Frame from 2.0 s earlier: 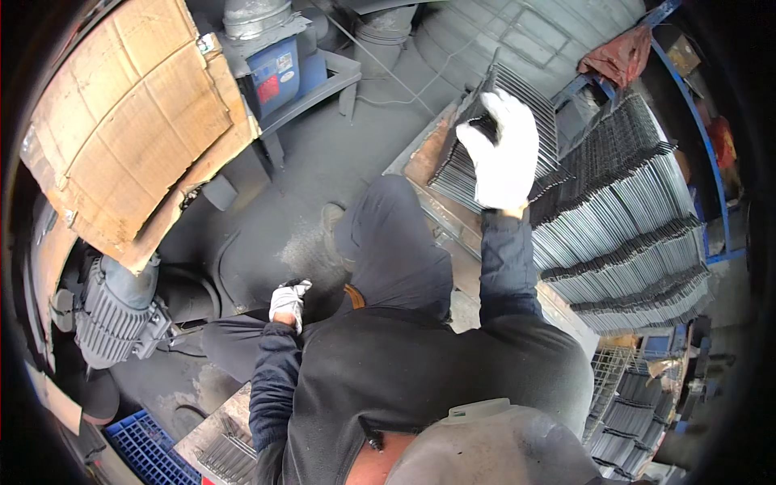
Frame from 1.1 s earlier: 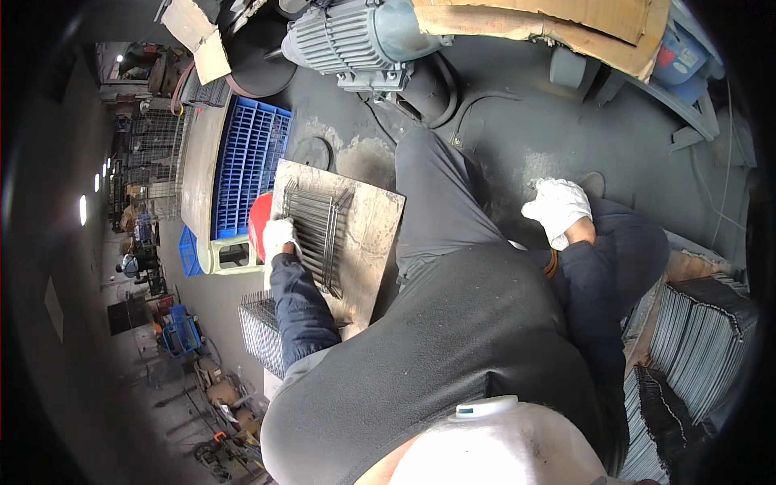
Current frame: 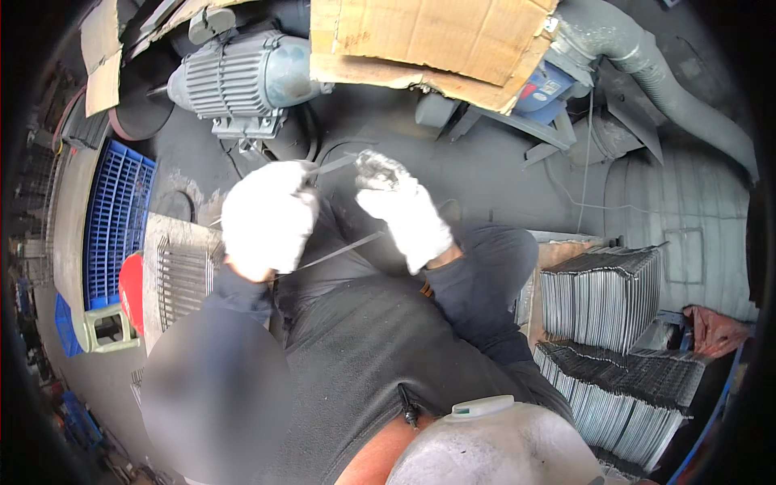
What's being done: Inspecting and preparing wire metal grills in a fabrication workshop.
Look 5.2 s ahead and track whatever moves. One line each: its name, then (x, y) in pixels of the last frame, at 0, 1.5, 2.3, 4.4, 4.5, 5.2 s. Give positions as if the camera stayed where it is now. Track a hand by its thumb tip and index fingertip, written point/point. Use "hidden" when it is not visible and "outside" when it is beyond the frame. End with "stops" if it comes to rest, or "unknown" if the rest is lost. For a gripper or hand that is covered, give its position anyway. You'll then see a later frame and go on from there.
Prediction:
wire metal grill: (325, 216) (443, 144) (438, 144) (427, 155) (416, 153) (398, 152)
left hand: (291, 194)/(292, 168) (394, 149)/(392, 155) (395, 148)/(393, 154) (401, 155)/(399, 166) (391, 153)/(390, 165) (364, 160)/(368, 166)
right hand: (373, 193)/(372, 165) (460, 148)/(462, 147) (461, 148)/(464, 145) (464, 159)/(469, 158) (454, 157)/(460, 156) (427, 176)/(433, 163)

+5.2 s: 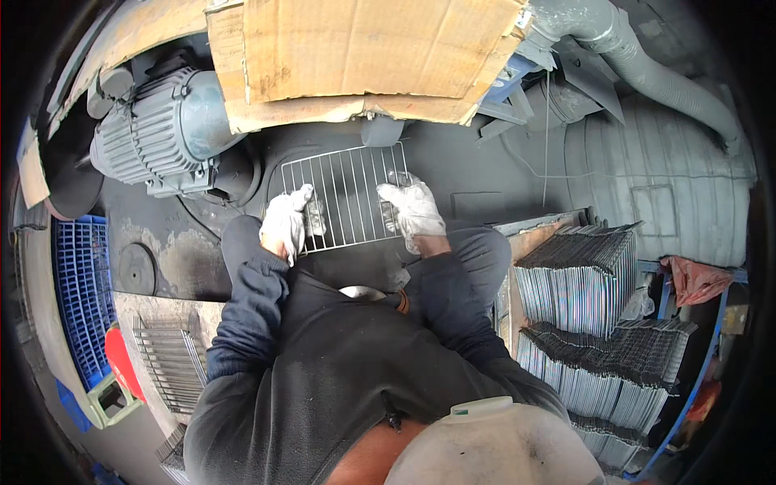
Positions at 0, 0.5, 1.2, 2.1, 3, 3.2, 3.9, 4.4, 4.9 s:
wire metal grill: (348, 198) (371, 194) (342, 191) (341, 231) (360, 175) (349, 179) (335, 183) (382, 213) (368, 190)
left hand: (313, 191)/(318, 194) (332, 179)/(338, 184) (307, 184)/(312, 190) (302, 244)/(295, 229) (333, 176)/(330, 176) (321, 176)/(320, 176) (307, 183)/(302, 178) (378, 224)/(367, 193) (333, 202)/(339, 203)
right hand: (383, 195)/(387, 179) (409, 183)/(415, 173) (379, 175)/(384, 167) (396, 212)/(394, 196) (401, 156)/(400, 158) (385, 159)/(388, 158) (370, 161)/(376, 160) (404, 228)/(406, 203) (430, 200)/(429, 185)

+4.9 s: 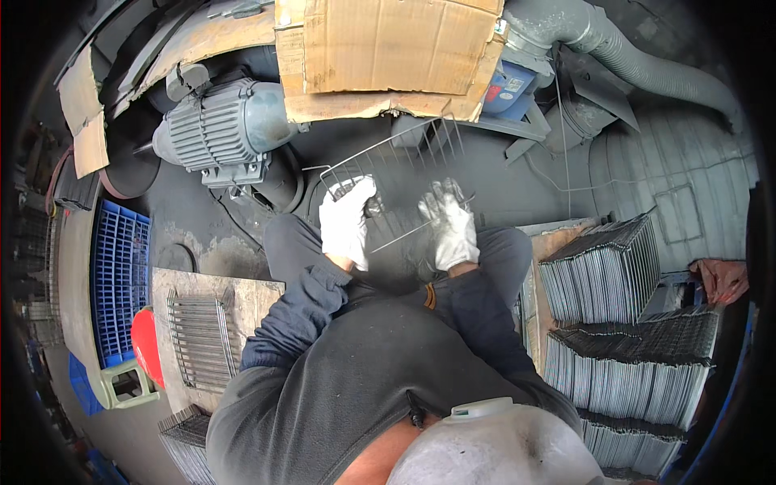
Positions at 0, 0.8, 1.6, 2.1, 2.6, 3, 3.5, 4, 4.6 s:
wire metal grill: (398, 182) (396, 235) (399, 233) (403, 236) (409, 239) (402, 217) (407, 200) (383, 186) (381, 187)
left hand: (367, 184)/(372, 186) (362, 221)/(365, 222) (376, 226)/(377, 229) (383, 231)/(381, 227) (388, 230)/(386, 229) (381, 207)/(380, 209) (385, 189)/(386, 192) (362, 174)/(363, 177) (362, 174)/(363, 182)
right hand: (453, 196)/(452, 185) (516, 210)/(530, 197) (520, 310)/(533, 288) (519, 313)/(520, 287) (523, 308)/(520, 286) (507, 227)/(522, 201) (445, 182)/(444, 178) (422, 167)/(423, 167) (418, 170)/(420, 170)

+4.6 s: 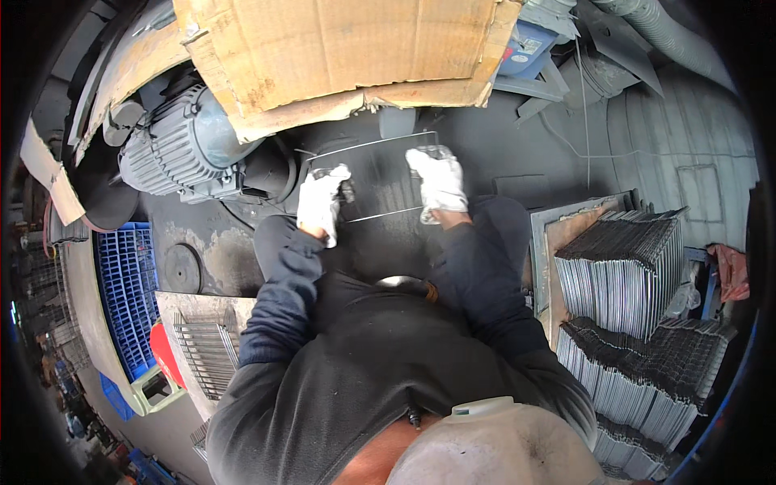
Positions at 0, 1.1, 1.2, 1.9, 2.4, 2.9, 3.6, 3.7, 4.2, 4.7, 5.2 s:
wire metal grill: (373, 179) (395, 174) (370, 177) (363, 179) (399, 174) (380, 194) (369, 184) (385, 182) (362, 188) (346, 224) (378, 225)
left hand: (350, 167)/(352, 175) (360, 162)/(362, 166) (340, 168)/(343, 178) (331, 173)/(331, 183) (368, 161)/(364, 173) (345, 188)/(347, 192) (325, 186)/(340, 186) (343, 174)/(353, 176) (318, 184)/(328, 188) (308, 233)/(314, 232) (329, 244)/(329, 226)
right hand: (416, 154)/(419, 153) (433, 154)/(436, 153) (409, 156)/(414, 152) (398, 167)/(405, 160) (435, 155)/(439, 152) (426, 169)/(420, 168) (407, 168)/(406, 158) (424, 167)/(421, 155) (395, 169)/(389, 165) (388, 208)/(382, 193) (431, 221)/(428, 203)

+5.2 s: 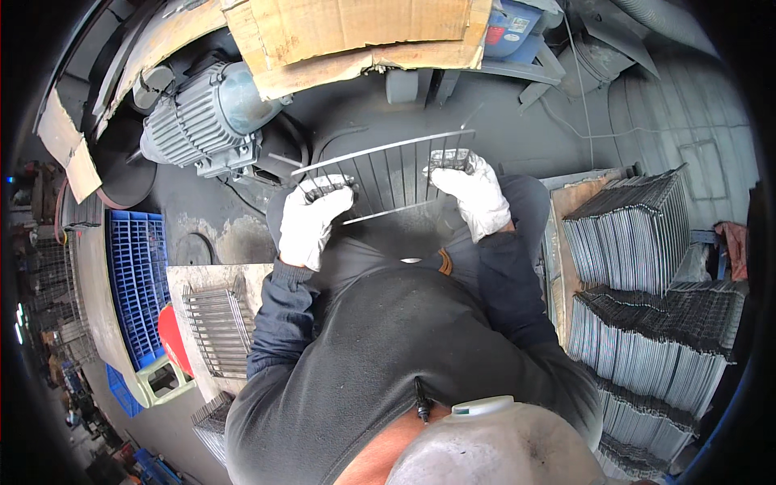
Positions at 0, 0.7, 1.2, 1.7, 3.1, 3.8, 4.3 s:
wire metal grill: (388, 177) (397, 176) (381, 179) (383, 177) (411, 141) (421, 144) (407, 144)
left hand: (342, 192)/(342, 177) (344, 196)/(337, 173) (350, 194)/(350, 179) (337, 193)/(338, 179) (377, 139)/(379, 139) (389, 149)/(385, 148) (372, 147)/(376, 145)
right hand: (439, 174)/(435, 159) (454, 173)/(477, 135) (397, 192)/(408, 148) (423, 177)/(431, 140) (446, 121)/(445, 119) (457, 125)/(458, 123) (440, 125)/(444, 122)

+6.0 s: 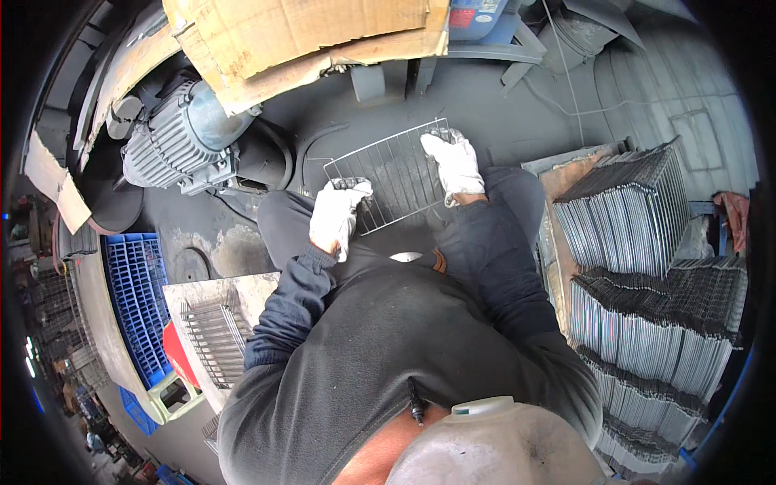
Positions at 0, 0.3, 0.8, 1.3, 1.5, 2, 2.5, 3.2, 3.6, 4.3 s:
wire metal grill: (390, 177) (389, 176) (396, 182) (393, 186) (387, 191) (382, 195) (381, 194) (382, 186) (384, 183) (375, 191)
left hand: (366, 191)/(365, 186) (363, 196)/(360, 188) (361, 202)/(357, 191) (357, 205)/(353, 196) (360, 209)/(353, 202) (359, 208)/(355, 204) (355, 208)/(355, 204) (353, 200)/(350, 193) (353, 178)/(356, 180) (350, 181)/(360, 187)
right hand: (428, 139)/(431, 140) (435, 132)/(431, 131) (448, 145)/(441, 143) (432, 146)/(429, 142) (426, 149)/(424, 147) (420, 150)/(419, 151) (413, 150)/(413, 156) (416, 146)/(414, 145) (419, 147)/(435, 131) (409, 163)/(424, 130)

